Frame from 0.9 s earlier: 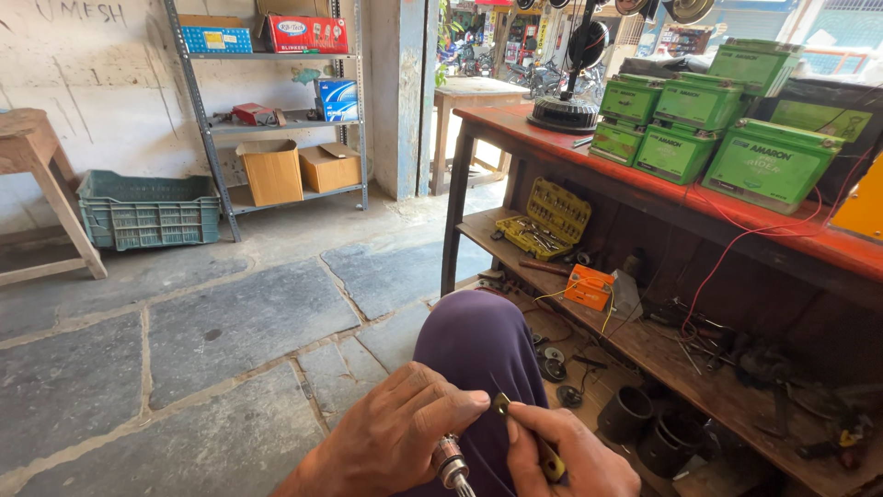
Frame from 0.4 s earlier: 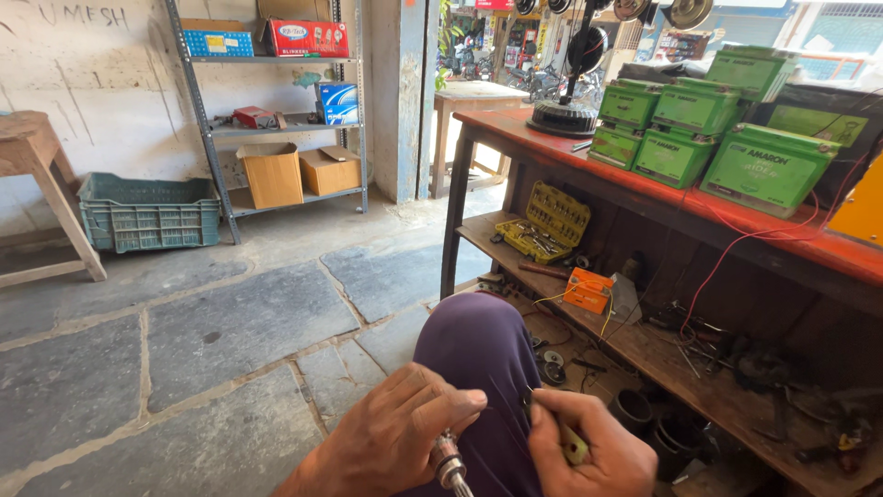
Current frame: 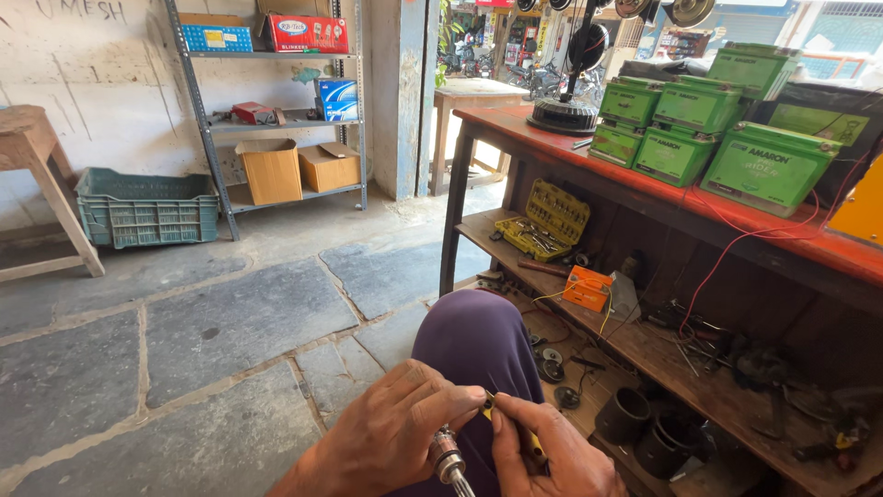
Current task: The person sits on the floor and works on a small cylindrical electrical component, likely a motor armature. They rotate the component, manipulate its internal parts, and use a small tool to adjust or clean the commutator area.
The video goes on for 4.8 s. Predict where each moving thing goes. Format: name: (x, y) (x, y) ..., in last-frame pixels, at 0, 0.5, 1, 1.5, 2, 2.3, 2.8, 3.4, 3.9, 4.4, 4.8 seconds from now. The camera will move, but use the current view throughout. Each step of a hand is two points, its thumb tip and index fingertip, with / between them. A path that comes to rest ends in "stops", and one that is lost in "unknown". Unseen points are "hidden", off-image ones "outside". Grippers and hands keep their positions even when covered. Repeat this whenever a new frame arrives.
small yellow-handled blade tool: (520, 435) (551, 426) (526, 442) (524, 438) (527, 435) (521, 445) (524, 446) (522, 437) (532, 437) (545, 437) (543, 433)
right hand: (499, 415)/(504, 396) (534, 406)/(537, 388) (502, 420)/(509, 402) (499, 423)/(504, 400) (508, 418)/(514, 396) (500, 418)/(506, 395) (501, 424)/(502, 395) (500, 414)/(503, 396) (510, 412)/(513, 390) (518, 407)/(523, 391) (519, 408)/(525, 389)

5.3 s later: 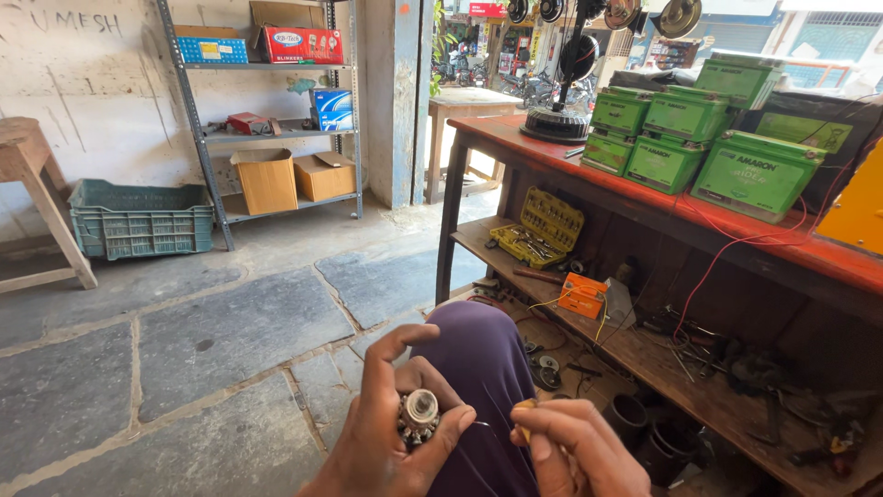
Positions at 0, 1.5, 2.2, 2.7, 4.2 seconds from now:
small metal motor armature: (418, 418) (499, 476) (508, 474) (514, 475) (481, 452)
small yellow-handled blade tool: (538, 425) (583, 431) (593, 419) (574, 424) (546, 452)
left hand: (464, 415)/(427, 332) (507, 465)/(530, 452) (520, 480)/(550, 463) (516, 447)/(539, 428) (453, 475)/(515, 430)
right hand: (536, 423)/(523, 410) (556, 447)/(569, 432) (575, 435)/(581, 413) (556, 438)/(560, 422) (520, 474)/(528, 455)

